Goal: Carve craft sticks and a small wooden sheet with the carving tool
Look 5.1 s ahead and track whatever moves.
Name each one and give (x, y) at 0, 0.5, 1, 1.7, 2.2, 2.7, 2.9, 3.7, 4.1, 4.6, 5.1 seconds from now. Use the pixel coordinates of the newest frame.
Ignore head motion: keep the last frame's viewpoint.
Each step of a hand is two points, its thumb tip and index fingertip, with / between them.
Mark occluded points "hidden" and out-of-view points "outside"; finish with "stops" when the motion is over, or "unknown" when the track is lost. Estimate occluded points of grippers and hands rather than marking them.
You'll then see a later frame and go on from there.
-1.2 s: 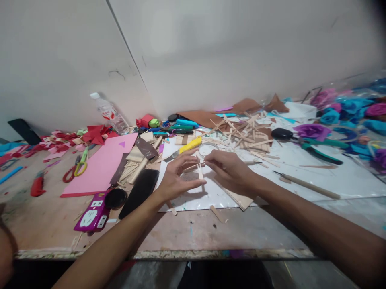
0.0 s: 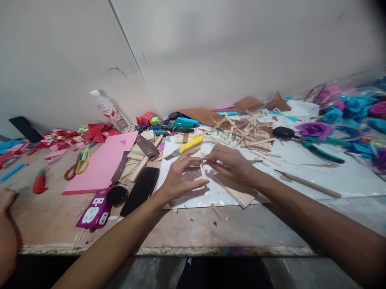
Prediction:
flat craft stick with thin wooden rod: (203, 169) (202, 167) (202, 166) (201, 165) (201, 165) (201, 164) (203, 163) (222, 139) (252, 123) (261, 133) hidden
left hand: (209, 185)/(206, 162) (208, 183)/(204, 161) (207, 182)/(203, 161) (209, 181)/(202, 159) (208, 181)/(203, 157) (208, 180)/(202, 158) (209, 182)/(198, 148) (197, 161)/(194, 152) (193, 159)/(192, 152) (182, 154)/(181, 149) (185, 156)/(185, 151)
right hand: (209, 162)/(204, 163) (209, 162)/(206, 163) (209, 165)/(204, 165) (209, 161)/(205, 162) (209, 161)/(206, 162) (209, 160)/(205, 162) (210, 158)/(209, 161) (220, 137)/(220, 136) (251, 119)/(249, 119) (261, 135)/(261, 129) (260, 141)/(259, 136)

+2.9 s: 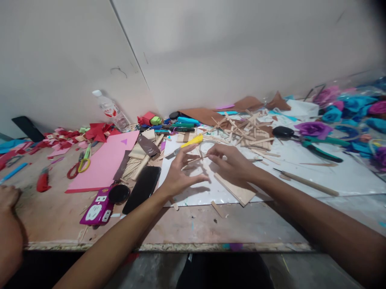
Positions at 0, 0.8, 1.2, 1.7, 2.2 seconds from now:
flat craft stick with thin wooden rod: (203, 162) (222, 138) (251, 123) (261, 132) hidden
left hand: (209, 180)/(198, 147) (198, 160)/(195, 151) (193, 158)/(192, 151) (183, 153)/(182, 148) (186, 155)/(185, 150)
right hand: (210, 157)/(209, 160) (220, 136)/(221, 135) (251, 119)/(249, 118) (260, 134)/(261, 129) (260, 141)/(259, 136)

